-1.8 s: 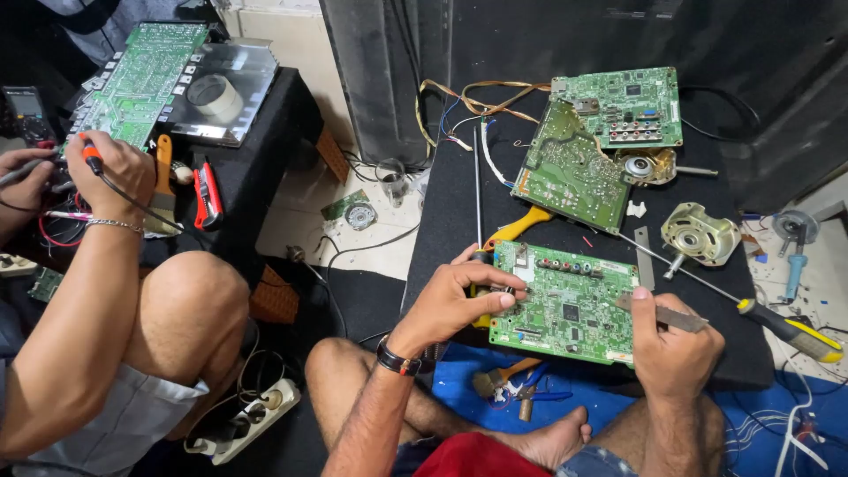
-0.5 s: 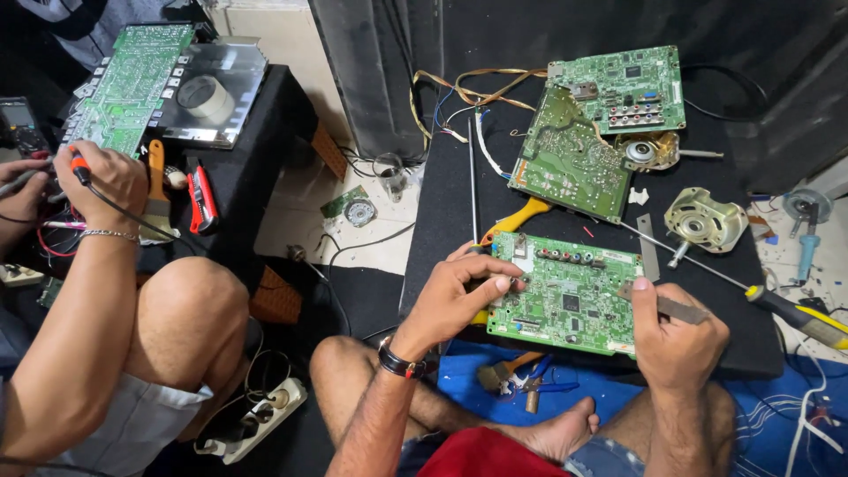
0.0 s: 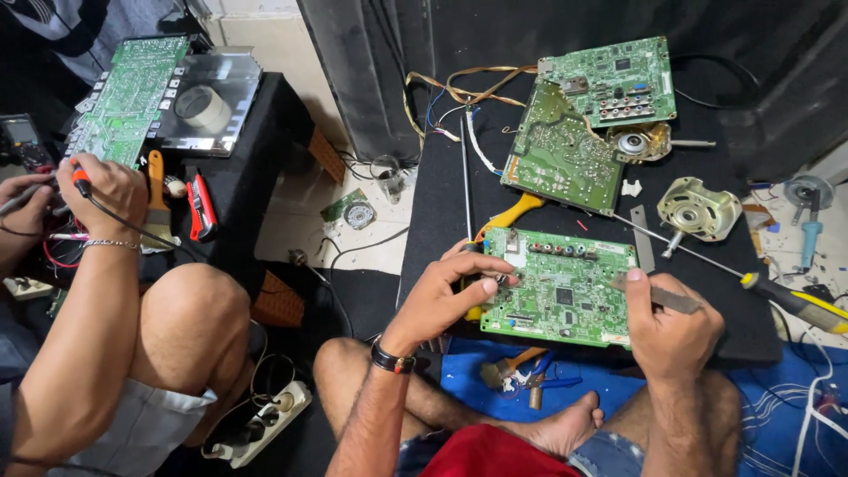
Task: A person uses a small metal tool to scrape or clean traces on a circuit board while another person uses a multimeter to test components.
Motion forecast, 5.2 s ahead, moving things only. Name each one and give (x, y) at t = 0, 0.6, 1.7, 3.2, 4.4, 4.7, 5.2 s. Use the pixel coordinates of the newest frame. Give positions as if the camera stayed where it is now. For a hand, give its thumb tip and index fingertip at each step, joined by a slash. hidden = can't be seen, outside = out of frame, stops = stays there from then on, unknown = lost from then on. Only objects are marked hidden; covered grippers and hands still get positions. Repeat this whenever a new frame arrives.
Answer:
left hand: (494, 289)/(510, 272) (492, 293)/(502, 269) (490, 295)/(513, 286) (495, 289)/(498, 280) (488, 290)/(509, 273) (491, 301)/(509, 297) (493, 304)/(507, 299)

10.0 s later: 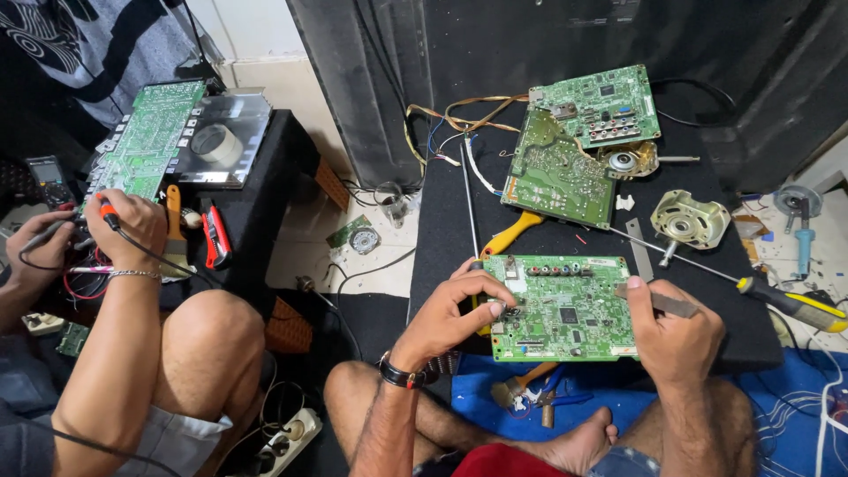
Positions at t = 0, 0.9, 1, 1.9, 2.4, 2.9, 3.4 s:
green circuit board with a single row of AV jacks: (559, 309) (557, 305) (556, 305) (557, 305) (538, 281) (562, 280) (574, 265)
flat metal scraper blade: (657, 301) (657, 301) (657, 300) (656, 300) (652, 304) (664, 310) (687, 305)
left hand: (502, 310)/(509, 310) (502, 314)/(494, 309) (503, 314)/(495, 308) (500, 312)/(498, 304) (491, 290)/(477, 262) (507, 315)/(486, 262) (116, 174)/(119, 195)
right hand: (639, 281)/(634, 300) (638, 281)/(636, 306) (638, 281)/(634, 304) (637, 282)/(640, 308) (628, 282)/(640, 321) (639, 285)/(641, 316) (663, 288)/(663, 301)

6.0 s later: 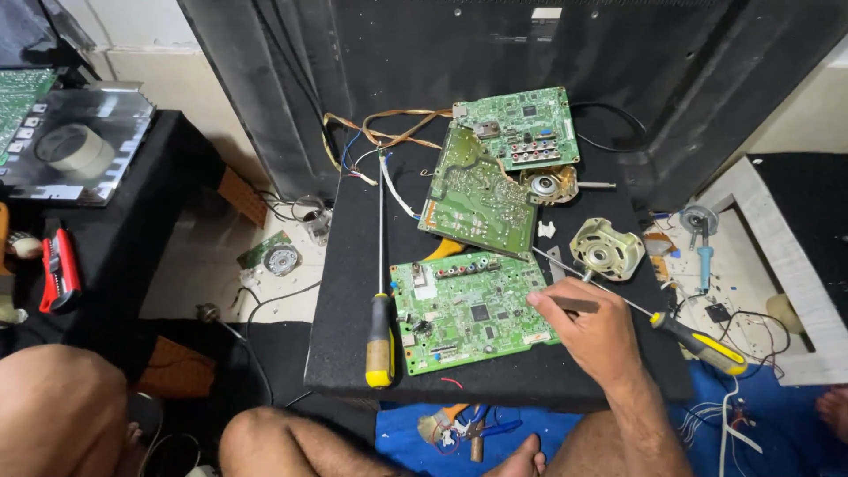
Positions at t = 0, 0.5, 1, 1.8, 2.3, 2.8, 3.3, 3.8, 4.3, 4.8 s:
flat metal scraper blade: (566, 303) (561, 315) (571, 296) (567, 306) (578, 305) (573, 314) (572, 307) (570, 321) (564, 318) (572, 318)
right hand: (534, 297)/(539, 317) (529, 307)/(541, 330) (542, 293)/(548, 306) (543, 301)/(551, 317) (551, 300)/(556, 313) (542, 310)/(546, 320) (546, 304)/(548, 314) (538, 321)/(540, 329) (536, 318)/(540, 329) (540, 313)/(542, 327)

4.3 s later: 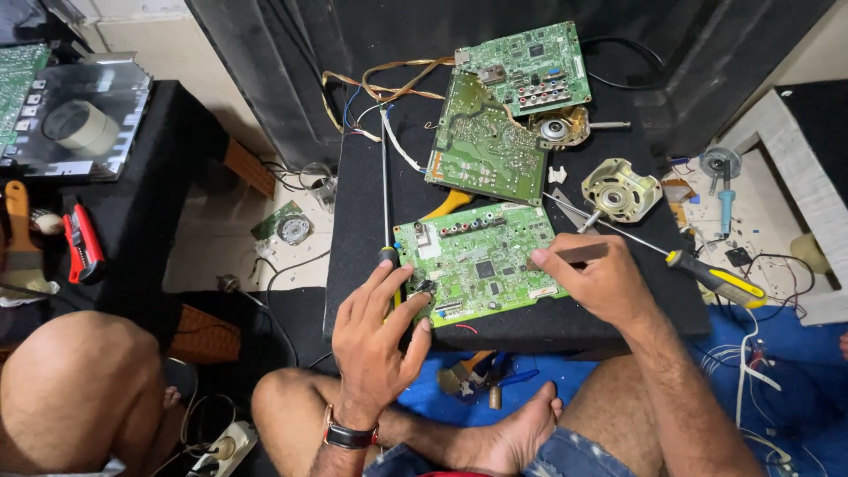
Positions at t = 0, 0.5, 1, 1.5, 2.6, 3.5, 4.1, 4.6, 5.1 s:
right hand: (541, 255)/(545, 267) (545, 250)/(548, 265) (549, 247)/(559, 267) (543, 250)/(550, 268) (547, 243)/(550, 256) (540, 252)/(547, 267) (553, 238)/(562, 260) stops

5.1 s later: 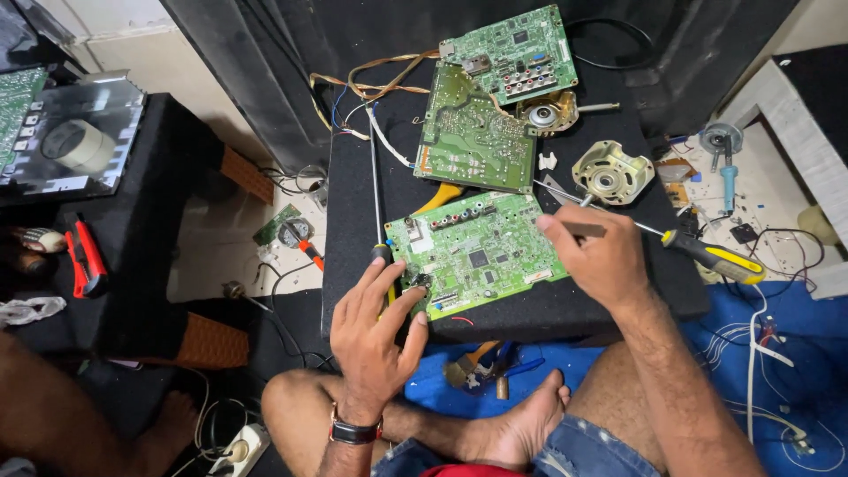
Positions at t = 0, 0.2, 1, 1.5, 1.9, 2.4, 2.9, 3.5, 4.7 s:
flat metal scraper blade: (572, 228) (560, 239) (561, 239) (559, 237) (570, 227) (581, 225) (589, 213) (594, 206) (637, 194)
left hand: (423, 314)/(423, 293) (423, 315)/(423, 293) (423, 314)/(424, 293) (423, 314)/(424, 293) (425, 314)/(425, 293) (424, 319)/(428, 295) (460, 244)/(443, 205) (458, 229)/(439, 224) (430, 231)/(419, 217)
right hand: (543, 224)/(555, 240) (531, 241)/(536, 253) (533, 239)/(539, 250) (538, 232)/(542, 243) (541, 227)/(548, 241) (553, 219)/(553, 230) (554, 202)/(570, 238) (563, 192)/(574, 232) (610, 170)/(600, 214)

